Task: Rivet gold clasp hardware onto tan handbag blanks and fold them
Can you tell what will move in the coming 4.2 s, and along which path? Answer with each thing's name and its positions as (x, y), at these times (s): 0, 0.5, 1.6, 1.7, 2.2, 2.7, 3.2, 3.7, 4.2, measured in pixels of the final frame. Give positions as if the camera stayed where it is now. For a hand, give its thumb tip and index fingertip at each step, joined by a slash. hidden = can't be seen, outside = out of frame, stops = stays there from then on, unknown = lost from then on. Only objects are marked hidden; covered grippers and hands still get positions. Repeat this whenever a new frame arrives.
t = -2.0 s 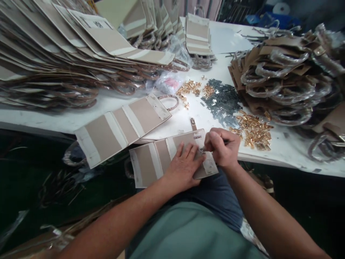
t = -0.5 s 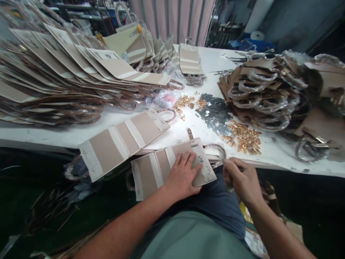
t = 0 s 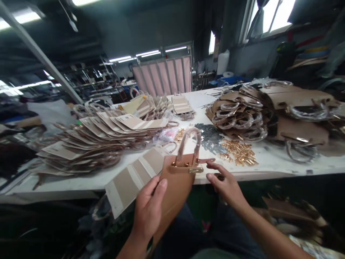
tan handbag blank with handles: (174, 193) (171, 198) (192, 198) (192, 201) (190, 204) (194, 205) (194, 207) (192, 208) (193, 205)
small metal hand tool: (224, 187) (219, 181) hidden hidden hidden hidden hidden hidden (231, 200)
left hand: (168, 182)/(171, 175) (140, 173)/(141, 162) unknown
right hand: (207, 174)/(207, 167) (207, 145)/(213, 154) (203, 154)/(206, 163) (200, 160)/(203, 167) (200, 172)/(200, 173) (203, 177)/(210, 183) (203, 178)/(212, 188) (203, 179)/(213, 192) (208, 170)/(215, 188)

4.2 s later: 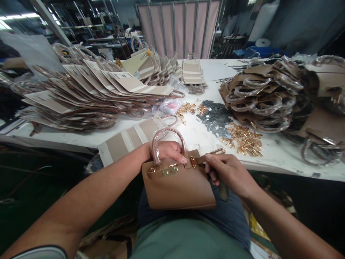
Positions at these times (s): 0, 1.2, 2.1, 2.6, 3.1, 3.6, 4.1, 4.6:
tan handbag blank with handles: (179, 186) (179, 193) (197, 172) (194, 165) (192, 165) (180, 156) (206, 181) (236, 196)
small metal hand tool: (223, 191) hidden hidden hidden hidden (230, 170) hidden hidden
left hand: (187, 163)/(186, 168) (196, 167)/(186, 173) (168, 137)/(178, 143) (174, 146)/(169, 135) unknown
right hand: (206, 154)/(207, 173) (199, 162)/(204, 175) (216, 148)/(215, 164) (217, 146)/(216, 161) (214, 144)/(217, 161) (207, 161)/(219, 140) (218, 156)/(224, 126) (224, 164)/(208, 144)

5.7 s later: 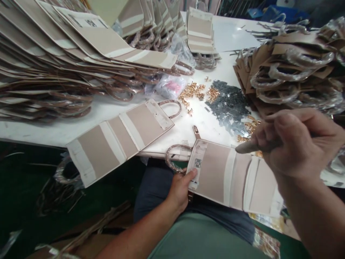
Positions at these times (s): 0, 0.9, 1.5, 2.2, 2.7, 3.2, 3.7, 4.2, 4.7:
tan handbag blank with handles: (236, 178) (242, 179) (238, 179) (243, 177) (250, 186) (249, 183) (243, 180) (239, 176) (237, 180)
small metal hand tool: (249, 146) (201, 160) (193, 158) (198, 169) hidden hidden hidden hidden hidden
left hand: (199, 170)/(200, 169) (203, 167)/(202, 167) (202, 169)/(198, 162) (203, 171)/(201, 169) (202, 173)/(202, 170) (197, 169)/(203, 152) (192, 163)/(198, 145) stops
right hand: (272, 118)/(268, 126) (216, 147)/(220, 165) (174, 155)/(192, 169) (220, 156)/(220, 176) (207, 152)/(203, 150) (208, 148)/(206, 151) (204, 151)/(202, 154) (203, 152)/(201, 152) (222, 144)/(217, 142)

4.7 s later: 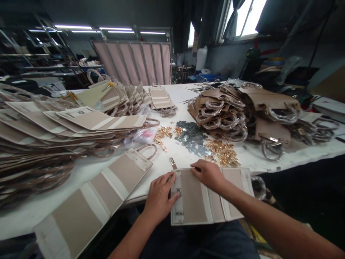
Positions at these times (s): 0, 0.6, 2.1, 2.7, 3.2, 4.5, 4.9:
small metal backing plate: hidden (206, 148) (177, 177) (179, 175) stops
left hand: (176, 193)/(176, 176) (176, 194)/(176, 175) (179, 191)/(176, 176) (176, 179)/(177, 176) (177, 177)/(176, 176) stops
right hand: (193, 169)/(191, 168) (206, 151)/(204, 149) (182, 176)/(186, 180) (182, 176)/(185, 179) (184, 177)/(183, 178) (169, 154)/(175, 162) (172, 151)/(181, 162)

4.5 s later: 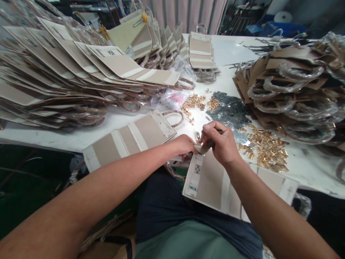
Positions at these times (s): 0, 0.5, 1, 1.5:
small metal hand tool: (205, 147) (208, 148) (204, 149) (199, 134)
right hand: (203, 128)/(208, 139) (212, 125)/(217, 142) (209, 125)/(215, 142) (185, 132)/(194, 145)

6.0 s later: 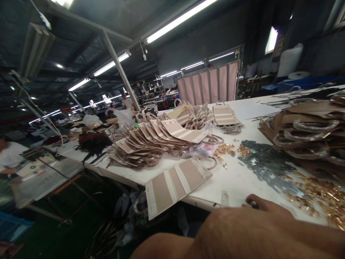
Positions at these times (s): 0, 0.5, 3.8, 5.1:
tan handbag blank with handles: (177, 185) (177, 185) (216, 223) (215, 220)

